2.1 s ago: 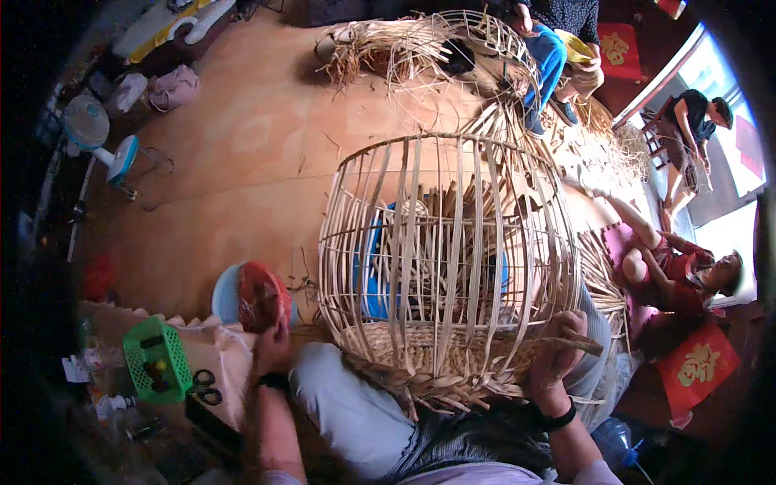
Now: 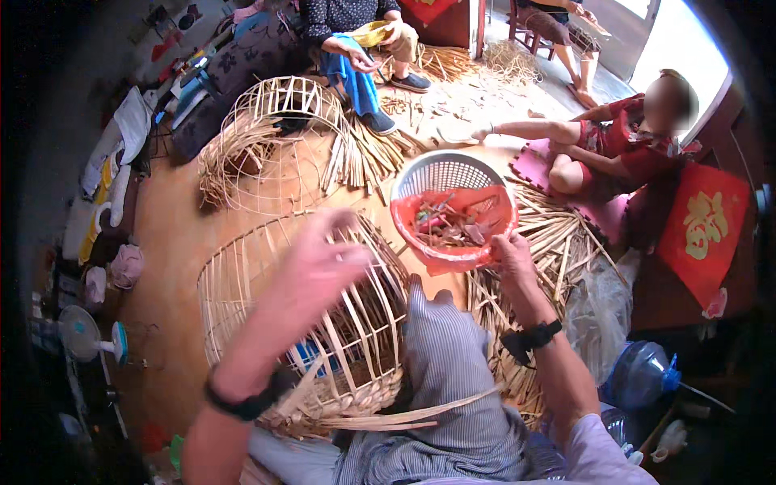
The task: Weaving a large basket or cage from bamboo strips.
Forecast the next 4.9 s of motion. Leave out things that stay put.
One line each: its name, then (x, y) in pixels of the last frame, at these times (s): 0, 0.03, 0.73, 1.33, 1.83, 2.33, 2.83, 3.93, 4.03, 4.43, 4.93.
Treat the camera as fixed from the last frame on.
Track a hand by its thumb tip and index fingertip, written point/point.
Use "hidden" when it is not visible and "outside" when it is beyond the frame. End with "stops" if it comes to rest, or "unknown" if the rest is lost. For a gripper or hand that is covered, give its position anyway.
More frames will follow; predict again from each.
small plastic waste basket with red liner: (453, 212) (453, 216) (398, 187) stops
large bamboo basket frame: (309, 321) (309, 321) (309, 321) (309, 321) (309, 321) (304, 309) (307, 298) (302, 303) stops
left hand: (367, 254)/(355, 225) (324, 254)/(311, 214) (246, 451)/(223, 440) (254, 437)/(244, 428) (266, 440)/(263, 430) (308, 401)/(300, 385) (306, 391)/(295, 379) (314, 401)/(310, 391) (315, 405)/(313, 394) (316, 400)/(314, 389) (304, 406)/(295, 390)
right hand: (492, 235)/(487, 236) (490, 235)/(487, 238) (425, 213)/(425, 214) (484, 311)/(479, 311) (477, 321)/(476, 318) (320, 393)/(308, 375) (319, 392)/(318, 381) (326, 407)/(312, 389) (329, 409)/(316, 393) (332, 414)/(315, 397) (329, 405)/(326, 394)

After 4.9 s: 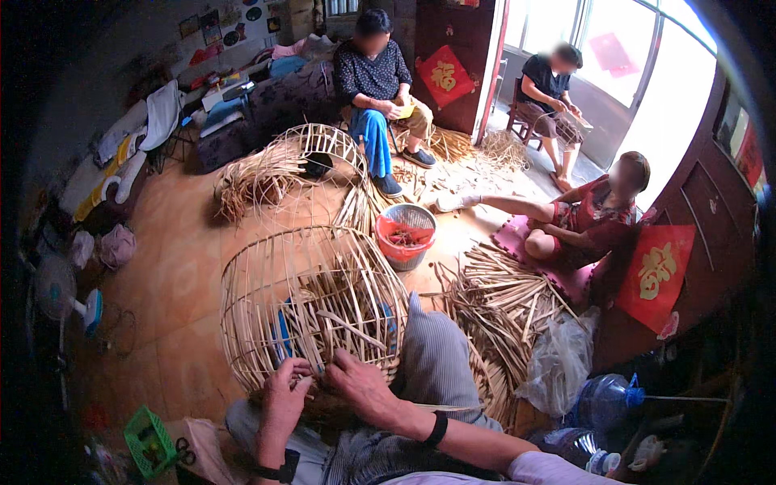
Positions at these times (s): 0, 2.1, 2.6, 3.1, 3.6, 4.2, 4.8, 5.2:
flat bamboo weaving strip: (436, 407) (436, 407) (436, 407) (363, 396) (379, 385) (407, 364) (391, 327) (372, 309)
left hand: (310, 382)/(306, 365) (307, 378)/(303, 359) (298, 370)/(304, 358) (301, 374)/(306, 362) (306, 377)/(308, 366) (329, 383)/(328, 366) (328, 379)/(323, 369) (340, 386)/(324, 354)
right hand: (336, 382)/(335, 372) (393, 410)/(392, 399) (425, 361)/(429, 355) (368, 414)/(375, 399) (407, 392)/(414, 403) (468, 350)/(443, 374) (330, 359)/(344, 357) (354, 311)/(351, 320)

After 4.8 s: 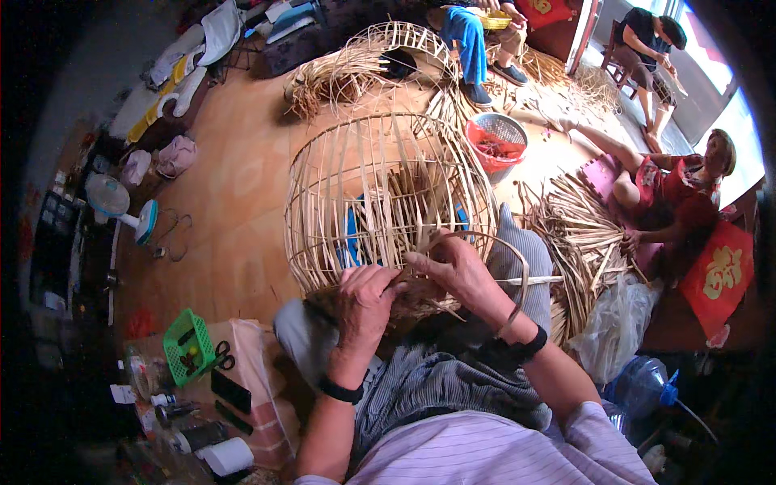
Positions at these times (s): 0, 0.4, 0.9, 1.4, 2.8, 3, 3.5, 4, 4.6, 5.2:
flat bamboo weaving strip: (485, 236) (468, 211) (412, 291) (402, 302) (379, 258) (306, 245) (475, 287) (497, 277) (516, 254) (490, 233)
left hand: (398, 286)/(395, 275) (410, 297)/(400, 257) (414, 294)/(390, 273) (416, 300)/(405, 272) (356, 244)/(385, 259) (363, 259)/(362, 256) (404, 283)/(421, 267) (404, 280)/(418, 269) (421, 277)/(416, 272) (371, 256)/(370, 258)
right hand: (408, 263)/(422, 264) (444, 211)/(438, 222) (418, 268)/(420, 255) (433, 265)/(431, 231) (500, 263)/(484, 280) (466, 299)/(460, 317) (560, 269)/(536, 280) (570, 291)/(558, 309) (449, 286)/(449, 271) (417, 275)/(427, 265)

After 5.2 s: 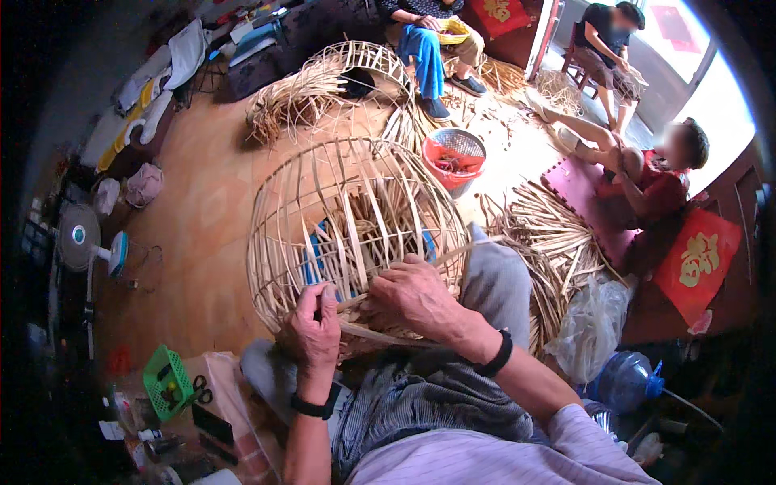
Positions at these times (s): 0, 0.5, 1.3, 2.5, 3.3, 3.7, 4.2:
large bamboo basket frame: (358, 236) (345, 243) (334, 247) (351, 244) (343, 240) (348, 243) (353, 247)
flat bamboo weaving strip: (443, 258) (348, 287) (348, 317) (441, 326) stops
long thin bamboo strip: hidden hidden hidden hidden hidden (523, 320) (564, 289)
left hand: (328, 289)/(328, 290) (315, 266)/(325, 275) (314, 326)/(316, 307) (285, 328)/(285, 312) (273, 332)/(271, 321) (279, 332)/(278, 322) (299, 321)/(305, 311)
right hand: (375, 304)/(384, 293) (365, 297)/(381, 285) (394, 321)/(380, 304) (522, 336)/(526, 337) (490, 338)/(495, 328) (524, 317)/(522, 313) (567, 301)/(564, 291)

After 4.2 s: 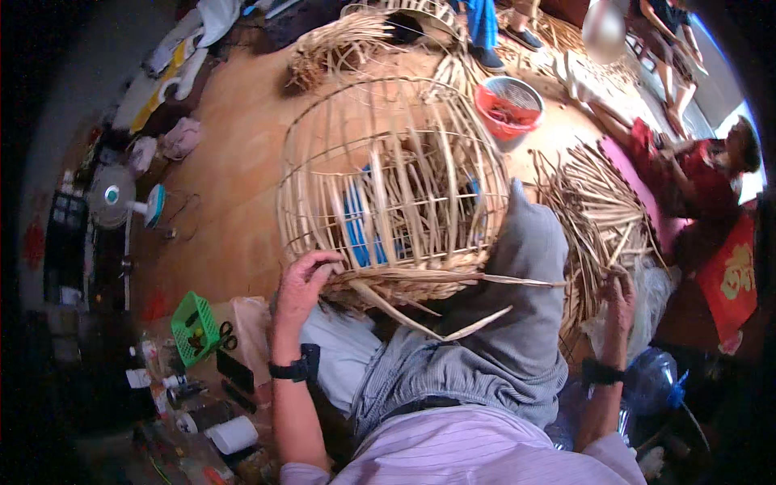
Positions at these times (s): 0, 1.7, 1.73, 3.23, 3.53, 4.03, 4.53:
large bamboo basket frame: (394, 192) (366, 193) stops
long thin bamboo strip: (612, 264) (438, 316) (440, 316) (407, 302) (400, 300) (441, 302) (437, 304)
left hand: (331, 269)/(338, 258) (356, 281)/(357, 271) (356, 284)/(356, 274) (361, 274)/(368, 261) (360, 273)/(369, 261) (362, 272)/(371, 262) (358, 278)/(367, 266)
right hand: (614, 279)/(613, 267) (382, 291)/(383, 278) (383, 292)/(382, 280) (406, 328)/(416, 307) (393, 338)/(396, 326) (412, 262)/(399, 283) (407, 292)/(407, 272)

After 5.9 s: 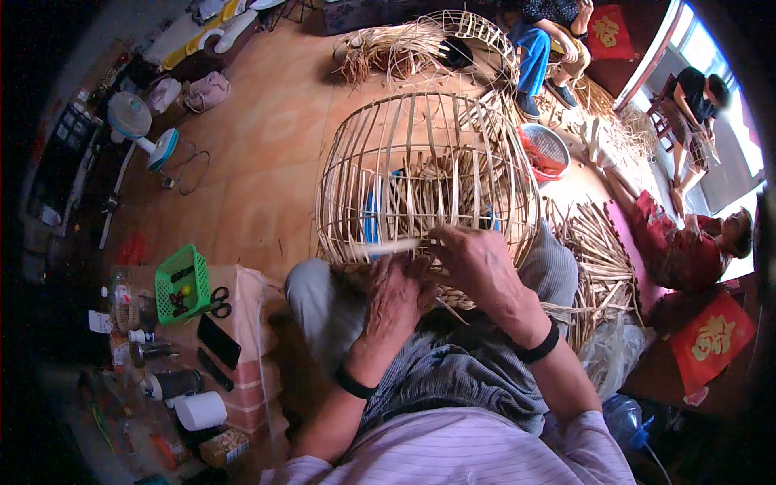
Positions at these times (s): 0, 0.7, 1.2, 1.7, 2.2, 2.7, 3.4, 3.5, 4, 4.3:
large bamboo basket frame: (428, 192) (428, 191) (434, 195) (432, 195) (427, 192) (434, 195) (436, 194) (436, 195) (438, 193) (451, 194)
left hand: (430, 290)/(426, 259) (428, 289)/(422, 258) (409, 288)/(409, 260) (369, 278)/(368, 262) (362, 276)/(359, 267) (358, 273)/(360, 265) (366, 255)/(364, 241) (375, 260)/(374, 245) (396, 279)/(394, 267) (400, 271)/(399, 255)
right hand: (433, 261)/(442, 246) (429, 262)/(423, 224) (465, 290)/(465, 277) (477, 278)/(479, 283) (466, 278)/(477, 287) (465, 276)/(472, 284) (490, 254)/(488, 282) (489, 255)/(488, 282) (486, 257)/(487, 286) (482, 255)/(475, 281)

